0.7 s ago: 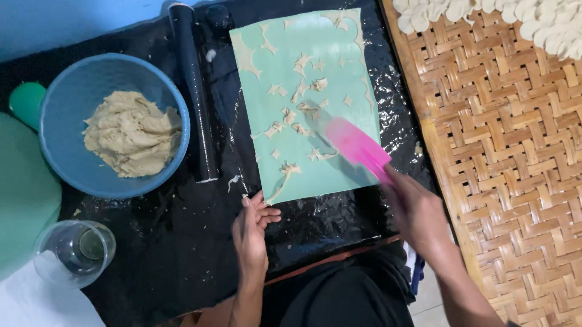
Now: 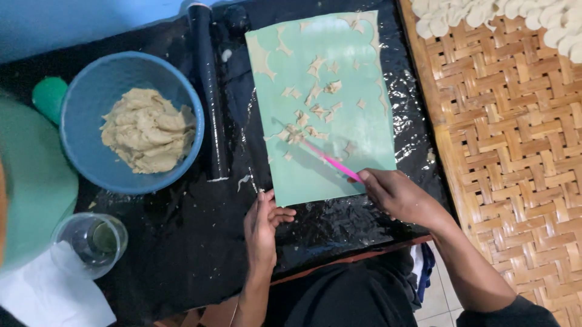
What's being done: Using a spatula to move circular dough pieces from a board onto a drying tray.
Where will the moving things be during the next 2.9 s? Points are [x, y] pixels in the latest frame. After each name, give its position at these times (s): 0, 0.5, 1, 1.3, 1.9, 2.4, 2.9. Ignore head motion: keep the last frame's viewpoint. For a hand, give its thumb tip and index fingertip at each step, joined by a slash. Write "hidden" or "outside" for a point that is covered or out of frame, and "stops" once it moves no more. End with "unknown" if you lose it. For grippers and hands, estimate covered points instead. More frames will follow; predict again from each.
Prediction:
pink plastic spatula: [333, 163] [382, 176] [345, 157] [304, 177] [306, 187] [298, 158] [396, 159]
beige dough scraps: [306, 124] [317, 125] [310, 117] [297, 113] [305, 110] stops
left hand: [260, 195]/[282, 188] [279, 194]/[273, 176] [281, 196]/[278, 179] [281, 197]/[284, 192] [278, 196]/[281, 193] [279, 197]/[282, 194] [271, 194]/[256, 176]
right hand: [362, 176]/[356, 186] [414, 204]/[408, 184] [372, 186]/[366, 164] [344, 204]/[326, 172] [346, 205]/[329, 180] [337, 182]/[327, 158] [422, 200]/[421, 176]

